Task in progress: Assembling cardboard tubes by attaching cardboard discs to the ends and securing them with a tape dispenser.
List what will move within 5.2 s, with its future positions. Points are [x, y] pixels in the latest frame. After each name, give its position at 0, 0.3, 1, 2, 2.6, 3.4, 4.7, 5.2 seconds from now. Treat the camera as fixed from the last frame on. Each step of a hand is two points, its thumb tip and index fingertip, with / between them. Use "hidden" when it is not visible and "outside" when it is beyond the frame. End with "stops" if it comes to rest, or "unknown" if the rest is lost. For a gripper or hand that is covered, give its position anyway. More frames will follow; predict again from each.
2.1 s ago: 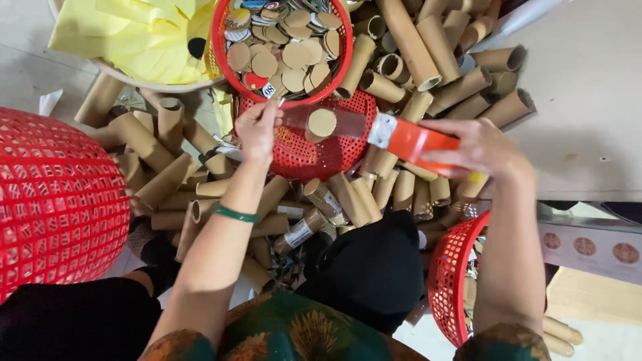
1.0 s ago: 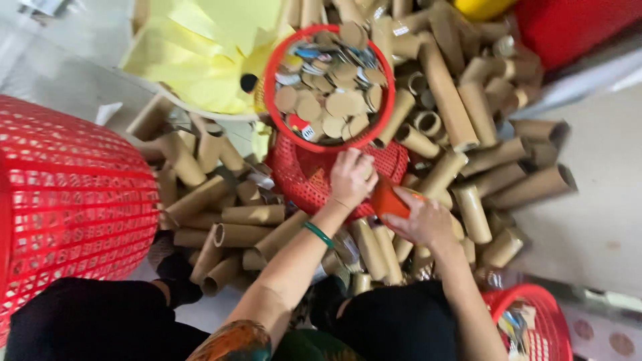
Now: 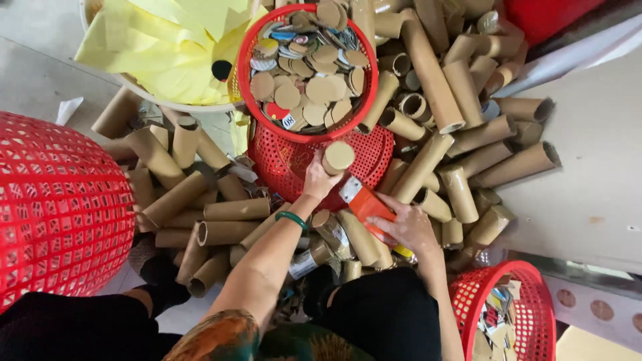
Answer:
orange tape dispenser: [369, 209] [381, 223] [373, 225] [370, 226] [374, 222] [380, 217] [407, 195] [375, 200]
brown cardboard tube: [334, 163] [333, 178] hidden hidden hidden hidden hidden hidden
brown cardboard tube: [264, 229] [264, 229] [285, 216] [334, 159] [333, 159] [332, 162] [328, 156] [331, 169]
round cardboard disc: hidden hidden hidden hidden [282, 84] [335, 154] [334, 148] [332, 163]
left hand: [344, 169]/[327, 148] [342, 195]/[323, 173] [300, 219]/[288, 192] [333, 172]/[322, 142] [291, 100]/[286, 74] [335, 174]/[339, 130] [299, 124]/[301, 125] [346, 170]/[326, 143]
right hand: [369, 222]/[378, 194] [379, 233]/[390, 210] [380, 247]/[377, 234] [379, 253]/[373, 239] [377, 237]/[387, 208] [384, 234]/[394, 207] [413, 209]/[417, 176] [376, 210]/[382, 185]

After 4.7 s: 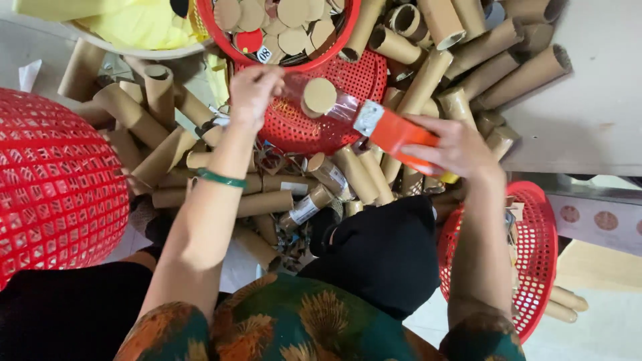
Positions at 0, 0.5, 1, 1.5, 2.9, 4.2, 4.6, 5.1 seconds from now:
orange tape dispenser: [399, 136] [368, 146] [381, 143] [378, 159] [380, 132] [372, 173] [350, 164] [336, 166]
brown cardboard tube: [315, 104] [319, 119] [327, 116] [325, 112] [323, 108] [339, 119] hidden hidden
round cardboard disc: [320, 95] [320, 112] [332, 109] [329, 104] [326, 101] [354, 81] hidden hidden
left hand: [279, 72]/[282, 73] [334, 117]/[310, 90] [337, 128]/[320, 85] [321, 123]/[326, 112] [343, 102]/[324, 82] [334, 156]/[320, 130] [283, 112]/[283, 102] [250, 165]/[249, 157]
right hand: [406, 150]/[410, 115] [368, 156]/[374, 130] [380, 159]/[390, 126] [395, 180]/[391, 139] [355, 160]/[365, 121] [374, 186]/[384, 165] [355, 179]/[360, 152] [342, 178]/[343, 154]

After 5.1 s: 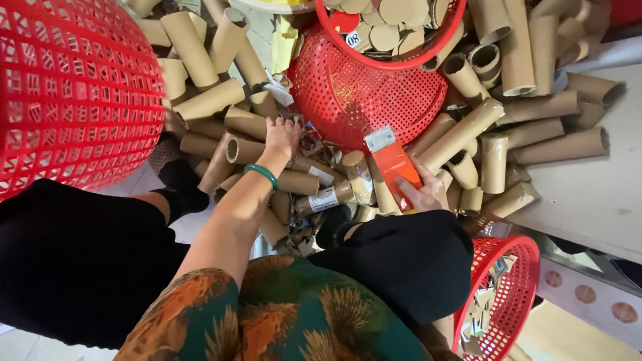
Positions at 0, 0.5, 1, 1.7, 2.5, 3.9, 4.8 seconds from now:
orange tape dispenser: [394, 168] [407, 168] [411, 169] [416, 168] [433, 170] [454, 152] [444, 149]
brown cardboard tube: [253, 124] [387, 87] [401, 101] [391, 103] [400, 106] [390, 106] [399, 103]
round cardboard disc: hidden hidden hidden [389, 40] [408, 98] [400, 101] [406, 96]
left hand: [294, 135]/[295, 126] [394, 107]/[392, 62] [409, 122]/[409, 66] [392, 56]/[385, 29] [404, 121]/[414, 78] [377, 82]/[377, 81] [428, 110]/[403, 70]
right hand: [398, 183]/[404, 159] [410, 182]/[423, 161] [411, 187]/[426, 165] [413, 185]/[435, 164] [427, 189]/[449, 168] [450, 166]/[466, 139] [439, 159]/[455, 133]

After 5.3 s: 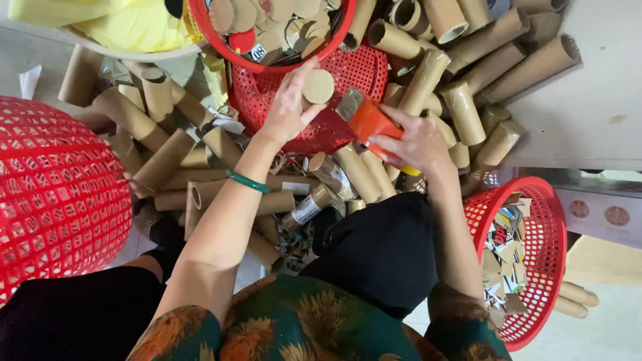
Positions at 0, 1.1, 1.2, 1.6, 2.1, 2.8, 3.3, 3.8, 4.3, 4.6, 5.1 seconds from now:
orange tape dispenser: [373, 125] [428, 127] [415, 119] [372, 117] [364, 114] [369, 150] [378, 145] [362, 144] [373, 142] stops
brown cardboard tube: [208, 195] [208, 195] [208, 195] [208, 195] [208, 195] [208, 195] [208, 195] [221, 189] [282, 104] [314, 87] [315, 91]
left hand: [324, 107]/[313, 57] [256, 70]/[263, 67] [268, 75]/[272, 75] [287, 85]/[273, 76] [333, 79]/[324, 64] [330, 116]/[307, 92] [372, 33]/outside [236, 178]/[241, 168] [299, 126]/[275, 88] [325, 107]/[303, 68] [299, 62]/[294, 52]
right hand: [372, 142]/[384, 108] [444, 149]/[434, 103] [420, 138]/[421, 97] [368, 128]/[374, 94] [356, 144]/[368, 103] [363, 162]/[376, 133] [375, 157]/[390, 130] [363, 154]/[372, 128] [371, 151]/[383, 125] [371, 155]/[385, 129] [374, 157]/[390, 130]

